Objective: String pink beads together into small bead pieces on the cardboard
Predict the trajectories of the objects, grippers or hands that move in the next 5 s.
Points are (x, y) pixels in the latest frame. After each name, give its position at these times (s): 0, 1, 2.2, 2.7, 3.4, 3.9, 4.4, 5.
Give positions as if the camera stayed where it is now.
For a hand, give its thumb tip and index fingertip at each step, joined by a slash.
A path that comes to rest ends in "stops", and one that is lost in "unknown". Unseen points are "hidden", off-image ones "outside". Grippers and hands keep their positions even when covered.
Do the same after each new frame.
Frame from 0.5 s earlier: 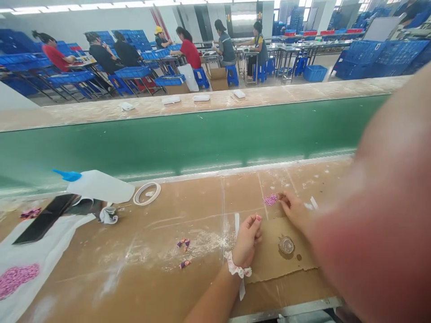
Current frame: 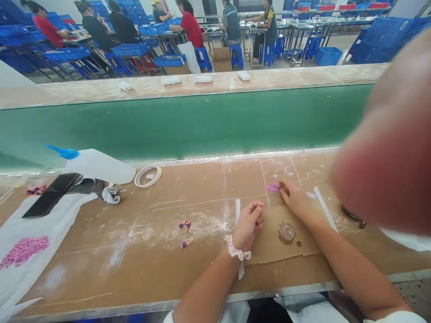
small pink and purple piece: (260, 205) (272, 215) (271, 216) (270, 213) (273, 212) (265, 203) (269, 209) (271, 212)
left hand: (264, 205)/(261, 209) (276, 214)/(276, 214) (274, 213)/(275, 218) (275, 212)/(274, 215) (275, 212)/(277, 212) (269, 204)/(267, 199) (274, 210)/(273, 204) (277, 214)/(273, 211)
right hand: (279, 189)/(278, 184) (280, 206)/(272, 189) (279, 214)/(272, 215) (280, 212)/(276, 213) (286, 210)/(286, 217) (288, 229)/(297, 234) (291, 212)/(292, 219) (284, 216)/(283, 221)

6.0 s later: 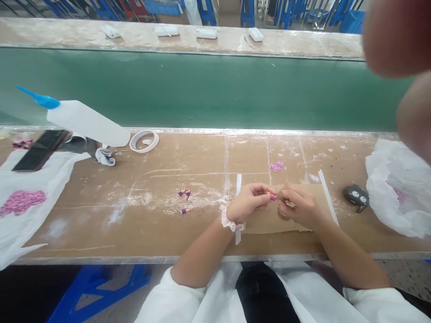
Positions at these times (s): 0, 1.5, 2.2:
small pink and purple piece: (272, 196) (255, 179) (256, 179)
left hand: (277, 198)/(276, 196) (257, 175)/(257, 186) (259, 176)/(261, 185)

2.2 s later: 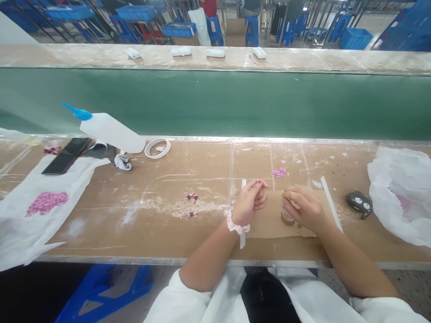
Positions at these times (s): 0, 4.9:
right hand: (287, 199)/(283, 202) (288, 190)/(287, 191)

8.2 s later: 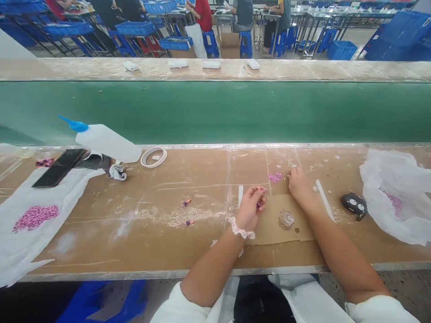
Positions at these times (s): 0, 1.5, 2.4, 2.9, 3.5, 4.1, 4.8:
small pink and purple piece: (260, 201) (263, 203) (262, 191) (257, 189) (265, 193) (276, 202) (275, 205)
left hand: (265, 189)/(261, 192) (275, 200)/(274, 205) (268, 190)/(269, 188) (262, 185)/(258, 190) (271, 192)/(268, 195) (278, 200)/(277, 201) (278, 203)/(277, 200)
right hand: (289, 176)/(288, 178) (279, 200)/(279, 203) (292, 205)/(293, 210) (289, 215)/(295, 221) (294, 205)/(298, 208) (285, 206)/(286, 211) (284, 209)/(283, 213)

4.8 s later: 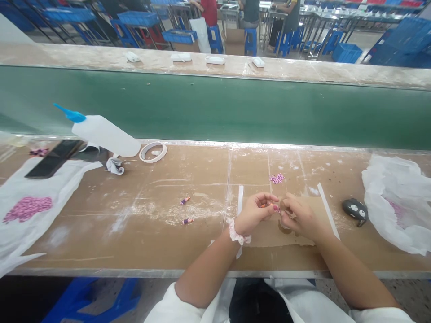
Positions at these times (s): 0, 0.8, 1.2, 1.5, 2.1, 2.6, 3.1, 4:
small pink and purple piece: (275, 207) (271, 203) (267, 200) (261, 203) (260, 206) hidden hidden hidden
left hand: (280, 206)/(278, 203) (273, 201)/(272, 199) (269, 199)/(267, 199) (260, 201)/(262, 201) (258, 204)/(261, 205) (245, 184)/(242, 195) (185, 203)/(186, 201) (187, 201)/(184, 205)
right hand: (285, 212)/(284, 216) (290, 199)/(289, 204) (288, 199)/(288, 205) (286, 200)/(286, 206) (287, 199)/(286, 205) (289, 196)/(287, 199) (286, 190)/(284, 192) (295, 180)/(291, 181)

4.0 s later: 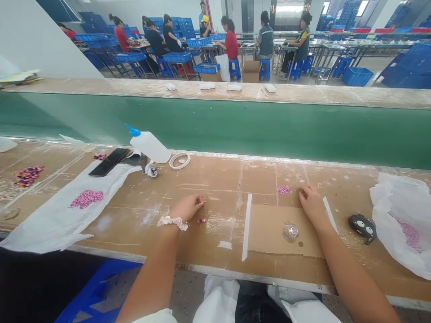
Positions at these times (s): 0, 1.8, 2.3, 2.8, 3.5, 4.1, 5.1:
small pink and purple piece: (203, 203) hidden hidden hidden (278, 209) (276, 210) (275, 194)
left hand: (202, 204)/(199, 207) (285, 206)/(281, 203) unknown
right hand: (301, 192)/(297, 193) (282, 200)/(286, 202) (272, 200)/(274, 199) (279, 205)/(283, 208) (295, 212)/(297, 217) (293, 214)/(296, 218) (298, 230)/(300, 233)

